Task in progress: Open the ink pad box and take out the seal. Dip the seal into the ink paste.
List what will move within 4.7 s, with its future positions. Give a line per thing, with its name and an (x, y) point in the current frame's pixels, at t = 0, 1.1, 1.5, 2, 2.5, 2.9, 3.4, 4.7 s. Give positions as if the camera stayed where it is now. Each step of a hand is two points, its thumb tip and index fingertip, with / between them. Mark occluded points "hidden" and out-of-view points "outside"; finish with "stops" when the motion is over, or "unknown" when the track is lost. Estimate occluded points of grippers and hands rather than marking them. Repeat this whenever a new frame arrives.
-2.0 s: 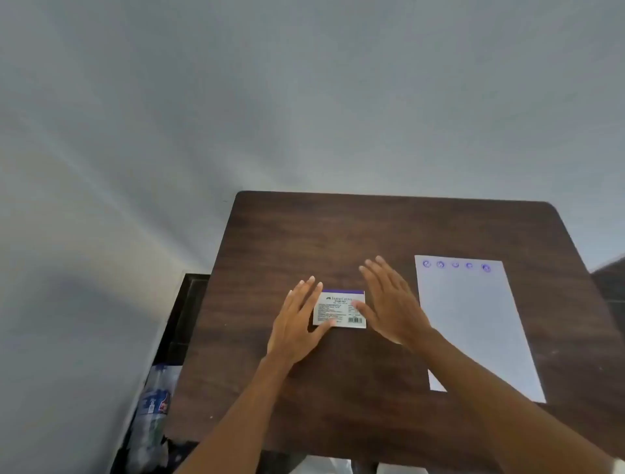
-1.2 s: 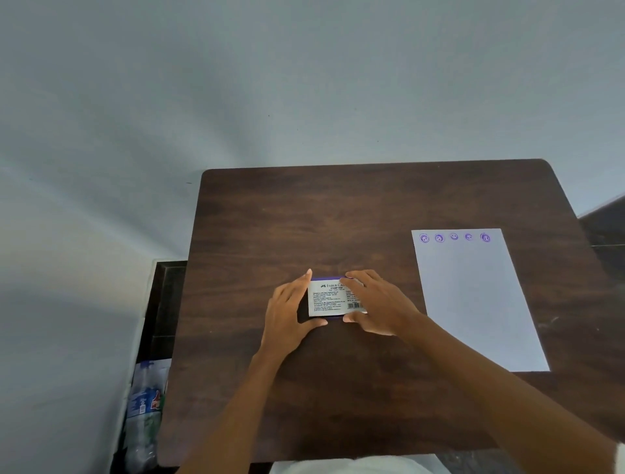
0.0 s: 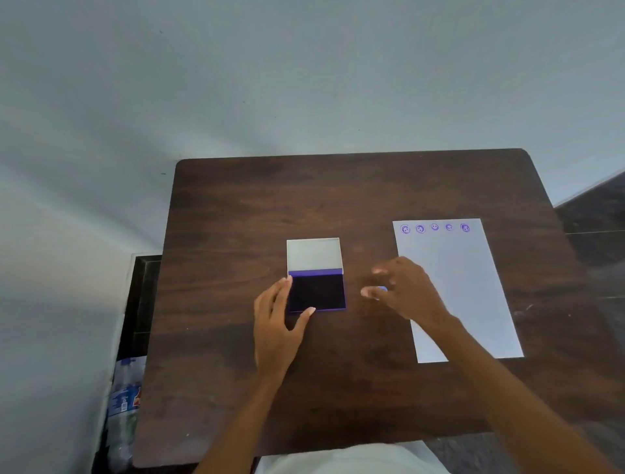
purple ink pad box with hinged white lid: (316, 277) (315, 276) (315, 276) (315, 276) (315, 276) (315, 276) (314, 272) (313, 261)
small blue round seal stamp: (381, 290) (409, 280) (417, 282) (392, 285) (339, 277) (324, 286) (318, 289) (293, 286)
left hand: (311, 309)/(288, 279) (387, 281)/(377, 270) (391, 282)/(380, 258) (299, 294)/(294, 278) (268, 293)/(261, 278) (275, 295)/(269, 281) (318, 313)/(284, 270) (317, 305)/(281, 268)
right hand: (365, 286)/(377, 273) (407, 280)/(409, 274) (422, 283)/(415, 274) (401, 287)/(389, 277) (340, 275)/(342, 272) (320, 285)/(327, 285) (318, 310)/(317, 290) (303, 299)/(297, 287)

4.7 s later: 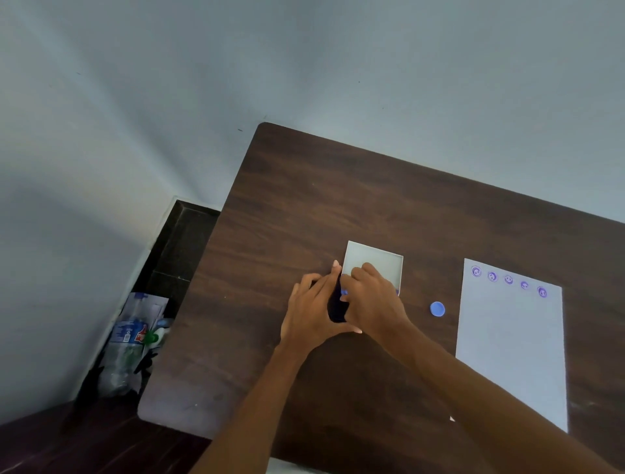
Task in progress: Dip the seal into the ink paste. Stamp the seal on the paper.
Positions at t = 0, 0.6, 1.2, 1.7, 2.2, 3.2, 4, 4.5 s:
purple ink pad box with hinged white lid: (371, 273) (363, 281) stops
small blue round seal stamp: (345, 292) (367, 287) (386, 303) (384, 302) (385, 320) (473, 330) (498, 294) (473, 285)
left hand: (364, 321)/(336, 267) (364, 325)/(335, 264) (363, 325)/(334, 263) (365, 325)/(334, 264) (364, 322)/(338, 266) (367, 324)/(334, 271) (469, 367)/(460, 342) (466, 369)/(459, 345)
right hand: (351, 309)/(349, 294) (365, 290)/(364, 281) (384, 320)/(384, 300) (382, 316)/(382, 296) (379, 323)/(376, 326) (476, 328)/(474, 320) (503, 292)/(501, 287) (473, 295)/(476, 282)

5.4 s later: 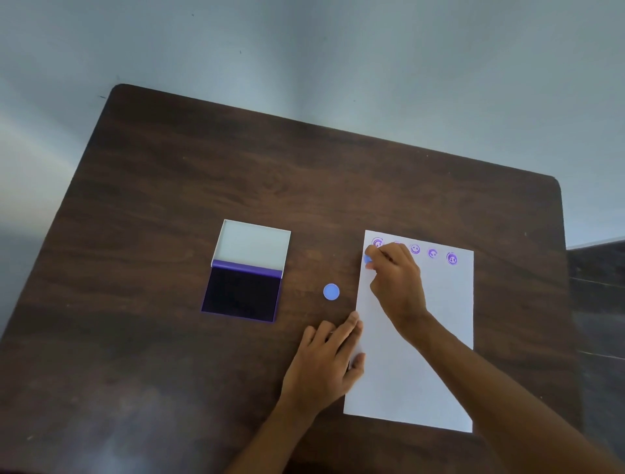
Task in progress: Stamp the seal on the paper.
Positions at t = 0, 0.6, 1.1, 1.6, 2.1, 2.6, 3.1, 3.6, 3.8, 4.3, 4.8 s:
small blue round seal stamp: (368, 260) (375, 256) (428, 289) (326, 307) (248, 304) (249, 303) (365, 302) (389, 265) (381, 259) (371, 257) (370, 260)
left hand: (364, 356)/(359, 327) (361, 354)/(357, 326) (360, 349)/(360, 324) (276, 333)/(249, 309) (251, 318)/(197, 270) (249, 318)/(201, 271) (348, 368)/(351, 350) (366, 355)/(365, 329) stops
right hand: (382, 271)/(373, 254) (384, 264)/(375, 252) (427, 289)/(429, 278) (329, 302)/(328, 295) (246, 320)/(243, 295) (242, 308)/(245, 292) (374, 305)/(365, 294) (394, 265)/(397, 258) (385, 268)/(388, 255) (382, 272)/(374, 254) (390, 277)/(374, 256)

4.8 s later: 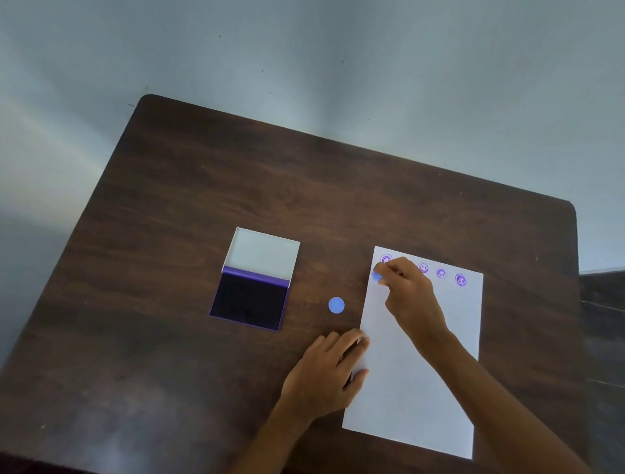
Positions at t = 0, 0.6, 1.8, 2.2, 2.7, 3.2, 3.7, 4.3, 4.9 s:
small blue round seal stamp: (377, 276) (377, 276) (245, 299) (244, 299) (334, 306) (408, 281) (386, 274) (378, 275) (417, 271)
left hand: (367, 374)/(367, 345) (368, 375)/(368, 345) (244, 327)/(208, 277) (244, 321)/(217, 280) (255, 336)/(229, 296) (374, 365)/(373, 335) stops
right hand: (396, 293)/(381, 272) (400, 294)/(380, 273) (247, 312)/(245, 287) (251, 321)/(244, 290) (336, 301)/(339, 293) (410, 284)/(412, 273) (386, 287)/(390, 272) (391, 293)/(382, 270) (415, 271)/(416, 263)

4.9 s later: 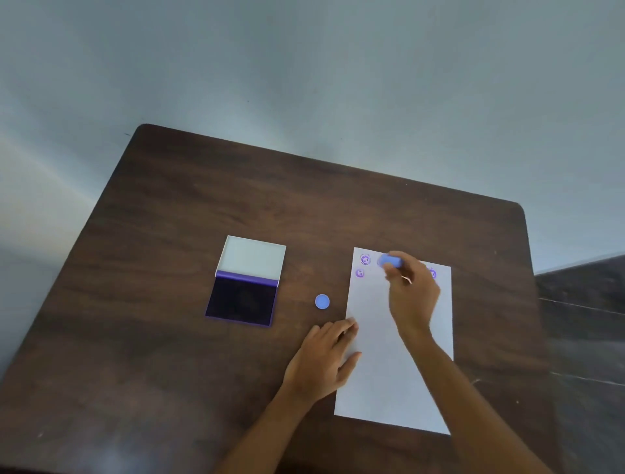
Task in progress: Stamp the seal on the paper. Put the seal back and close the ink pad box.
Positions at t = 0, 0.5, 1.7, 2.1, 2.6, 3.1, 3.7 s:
purple ink pad box with hinged white lid: (247, 281) (247, 281) (247, 281) (247, 281) (247, 281) (248, 279) (237, 297)
small blue round seal stamp: (390, 262) (394, 308) (324, 301) stops
left hand: (361, 354)/(357, 329) (340, 347)/(341, 330) (326, 309)/(315, 301) (323, 309)/(315, 302) (231, 259)/(233, 252) (216, 247)/(221, 248) (188, 270)/(207, 274)
right hand: (389, 264)/(389, 257) (391, 304)/(400, 297) (322, 312)/(328, 306) (318, 303)/(321, 302) (298, 283)/(306, 263) (274, 256)/(290, 247) (265, 292)/(270, 285)

